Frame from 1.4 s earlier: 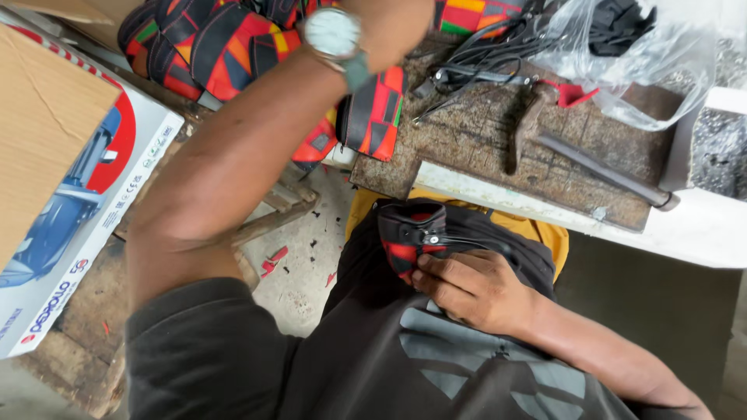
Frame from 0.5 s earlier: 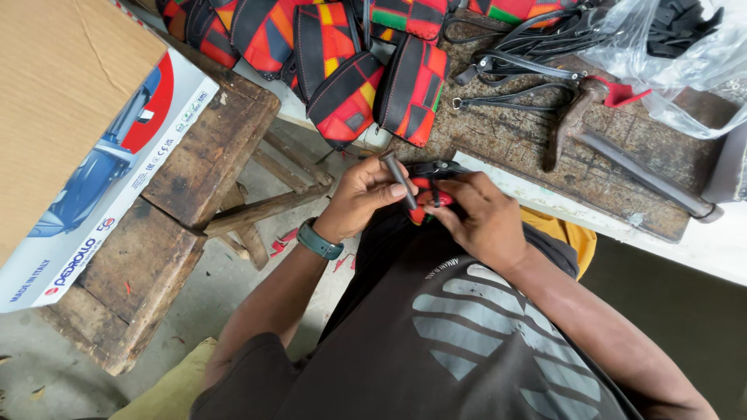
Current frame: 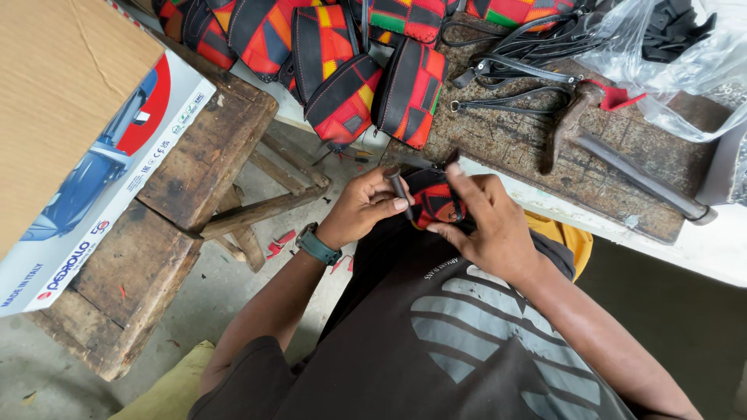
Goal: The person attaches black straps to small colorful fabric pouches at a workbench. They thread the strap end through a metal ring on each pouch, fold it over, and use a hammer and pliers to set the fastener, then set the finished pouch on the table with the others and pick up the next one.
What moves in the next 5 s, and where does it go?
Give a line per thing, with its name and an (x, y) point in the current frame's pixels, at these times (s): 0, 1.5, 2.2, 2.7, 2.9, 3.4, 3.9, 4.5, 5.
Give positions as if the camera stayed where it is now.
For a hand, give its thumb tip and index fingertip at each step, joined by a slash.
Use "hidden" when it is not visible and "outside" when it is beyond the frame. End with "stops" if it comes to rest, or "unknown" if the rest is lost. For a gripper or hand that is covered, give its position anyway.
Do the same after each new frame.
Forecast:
colorful patchwork pouch with black strap: (434, 201) (413, 197) (430, 213) (434, 209) (426, 210) (419, 208) (427, 197) (445, 178) (467, 183)
metal rivet punch: (399, 190) (417, 134) (438, 179) (429, 184) (420, 184) (410, 179) (396, 145) (430, 111) outside
metal hammer: (607, 153) (607, 153) (607, 153) (655, 133) outside outside outside (702, 121) (702, 121)
left hand: (405, 202)/(405, 190) (427, 148)/(427, 136) (440, 192)/(437, 172) (429, 190)/(426, 170) (420, 190)/(418, 170) (413, 184)/(409, 163) (420, 167)/(418, 152) (439, 140)/(426, 127) (485, 101)/(454, 124)
right hand: (435, 234)/(455, 173) (426, 220)/(444, 210) (435, 238)/(450, 219) (665, 143)/(686, 135) outside outside outside (446, 212)/(477, 173) (494, 201)/(507, 176)

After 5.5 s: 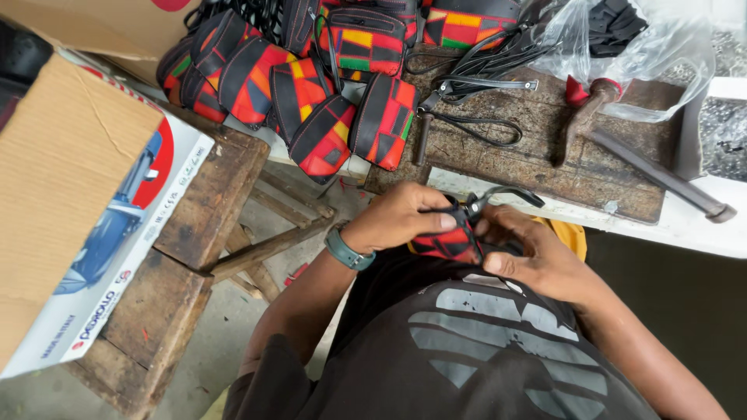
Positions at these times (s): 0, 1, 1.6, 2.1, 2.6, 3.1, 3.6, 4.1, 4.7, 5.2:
colorful patchwork pouch with black strap: (447, 237) (493, 131) (511, 93) (515, 101) (501, 100) (517, 145) (408, 207) (388, 176) (372, 181) (372, 185)
left hand: (452, 223)/(450, 221) (484, 175)/(484, 166) (507, 179)/(502, 169) (503, 193)/(526, 177) (517, 178)/(510, 169) (498, 118)/(468, 149) (414, 186)/(409, 198) (401, 163)/(392, 153) (389, 165)/(352, 143) (395, 112)/(362, 123)
right hand: (486, 265)/(474, 226) (515, 191)/(525, 178) (531, 195)/(548, 188) (536, 195)/(555, 191) (523, 192)/(545, 163) (529, 173)/(554, 137) (412, 256)/(415, 201) (399, 196)/(395, 179) (383, 198)/(384, 155) (387, 202)/(385, 167)

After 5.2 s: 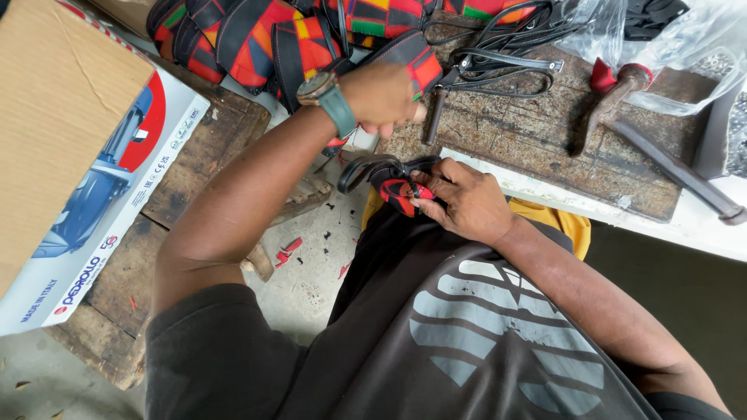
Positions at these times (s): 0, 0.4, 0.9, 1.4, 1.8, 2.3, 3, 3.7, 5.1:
colorful patchwork pouch with black strap: (403, 190) (410, 195) (434, 199) (436, 200) (441, 194) (423, 193) (416, 194) (407, 165) outside
metal rivet punch: (435, 117) (446, 92) (417, 149) (413, 156) (426, 158) (414, 163) (407, 162) (378, 122) hidden
metal hammer: (642, 142) (642, 142) (642, 142) (642, 142) (642, 142) (647, 94) (518, 128) outside outside
left hand: (425, 123)/(393, 130) (455, 103)/(435, 103) (433, 149)/(421, 141) (430, 166)/(424, 156) (433, 171)/(427, 152) (417, 175)/(413, 162) (410, 175)/(409, 163) (398, 135)/(395, 121) outside
right hand: (415, 206)/(415, 175) (425, 211)/(426, 182) (434, 212)/(437, 184) (435, 217)/(440, 185) (524, 179)/(553, 169) (644, 127)/(660, 117) (540, 156)/(548, 130) (443, 189)/(458, 137) (632, 43)/outside

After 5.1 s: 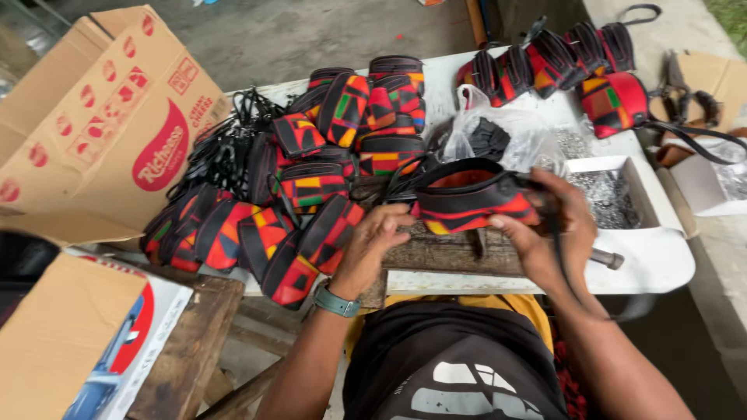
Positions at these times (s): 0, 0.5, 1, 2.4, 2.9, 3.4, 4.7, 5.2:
colorful patchwork pouch with black strap: (473, 198) (463, 211) (548, 98) hidden hidden hidden hidden hidden
colorful patchwork pouch with green patch: (344, 107) (344, 107) (344, 107) (325, 77) (409, 163) (385, 189) (391, 194) (406, 181)
left hand: (389, 219)/(406, 206) (425, 206)/(449, 176) (558, 82)/(554, 22) (352, 99)/(303, 32) (409, 212)/(400, 132) (400, 202)/(367, 161) (392, 185)/(377, 160) (410, 175)/(394, 148)
right hand: (492, 221)/(534, 176) (475, 254)/(515, 198) (580, 133)/(589, 129) (513, 106)/(525, 99) (453, 177)/(448, 137) (407, 213)/(428, 218) (541, 118)/(533, 112) unknown

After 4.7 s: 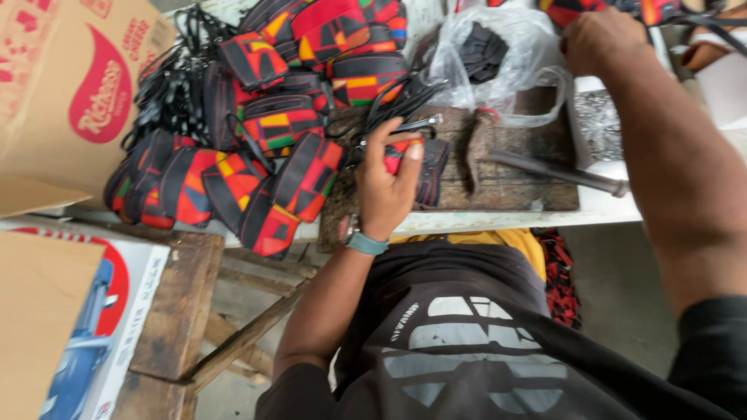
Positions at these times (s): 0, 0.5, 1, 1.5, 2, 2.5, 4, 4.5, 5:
colorful patchwork pouch with green patch: (420, 166) (436, 154) (441, 130) (458, 126) (453, 133) (453, 116) (433, 135) (450, 139) (460, 134)
left hand: (414, 148)/(397, 122) (433, 138)/(415, 109) (436, 114)/(415, 82) (454, 102)/(429, 71) (455, 108)/(429, 76) (460, 109)/(433, 77) (430, 126)/(408, 103) (447, 128)/(422, 104) (459, 125)/(438, 102)

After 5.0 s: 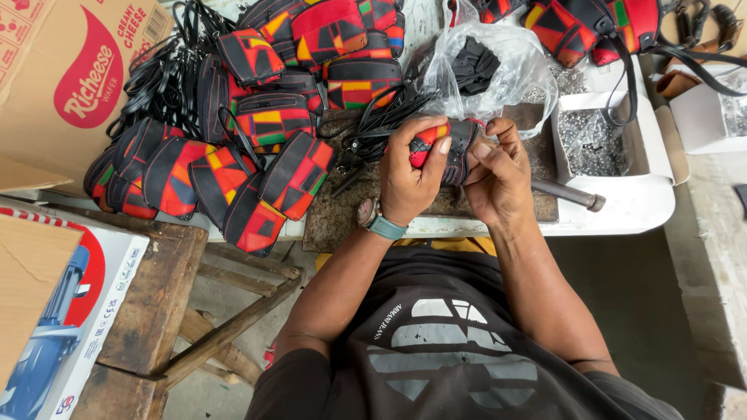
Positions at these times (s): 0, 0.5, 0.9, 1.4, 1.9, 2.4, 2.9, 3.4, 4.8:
colorful patchwork pouch with green patch: (447, 148) (430, 148) (428, 157) (404, 141) (422, 103) (398, 100) (387, 86) stops
black wrist strap with metal ring: hidden hidden hidden hidden hidden (382, 131) (400, 127) (430, 116) (422, 184)
small black leather tab: hidden hidden hidden hidden hidden hidden (499, 50) (491, 140) (464, 151)
left hand: (447, 140)/(430, 118) (438, 150)/(415, 122) (419, 180)/(421, 151) (393, 151)/(392, 142) (408, 104)/(410, 97) (408, 61)/(422, 57) (380, 126)/(381, 124) (404, 128)/(404, 115) (422, 153)/(432, 140)
right hand: (474, 148)/(488, 130) (448, 156)/(473, 136) (443, 172)/(440, 144) (587, 76)/(605, 67) (589, 96)/(591, 89) (493, 59)/(476, 57) (495, 46)/(496, 41) (488, 114)/(482, 103) (448, 163)/(454, 146)

